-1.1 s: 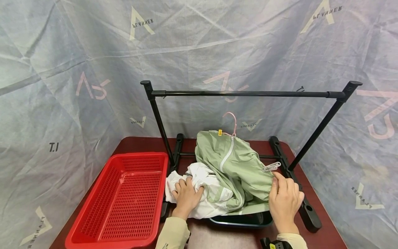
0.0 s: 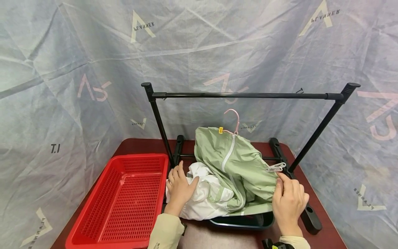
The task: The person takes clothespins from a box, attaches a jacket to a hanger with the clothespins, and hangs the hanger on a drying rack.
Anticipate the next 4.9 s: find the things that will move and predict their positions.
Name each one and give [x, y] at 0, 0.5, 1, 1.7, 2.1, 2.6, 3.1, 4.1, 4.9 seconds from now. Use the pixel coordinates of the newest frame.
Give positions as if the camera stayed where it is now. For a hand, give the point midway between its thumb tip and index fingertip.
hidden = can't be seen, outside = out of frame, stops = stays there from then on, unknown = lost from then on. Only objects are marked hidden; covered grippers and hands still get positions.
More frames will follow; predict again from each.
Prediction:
pink hanger: [236, 132] [237, 132] [236, 132] [238, 132] [238, 131] [239, 130] [238, 130] [242, 124] [242, 119]
yellow clothespin: [221, 130] [221, 130] [220, 129] [221, 129] [221, 129] [221, 128] [220, 127] [222, 122] [223, 116]
white clothespin: [277, 167] [278, 167] [278, 168] [281, 169] [281, 170] [284, 170] [284, 169] [287, 165] [286, 159]
left hand: [190, 169] [178, 155] [170, 148] [166, 140] [165, 136] [164, 130] [161, 125] stops
right hand: [280, 176] [282, 176] [282, 177] [284, 177] [285, 177] [288, 178] [288, 178] [291, 175] [290, 167]

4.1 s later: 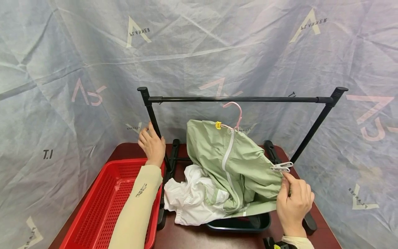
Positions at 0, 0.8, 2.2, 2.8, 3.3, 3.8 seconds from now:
pink hanger: [238, 127] [237, 122] stops
yellow clothespin: [218, 125] [219, 119] [220, 114] stops
white clothespin: [282, 167] [281, 161] [277, 152] [274, 152] [273, 153] [273, 155]
right hand: [286, 176] [285, 169] [280, 160] [278, 160] [277, 162] [276, 163]

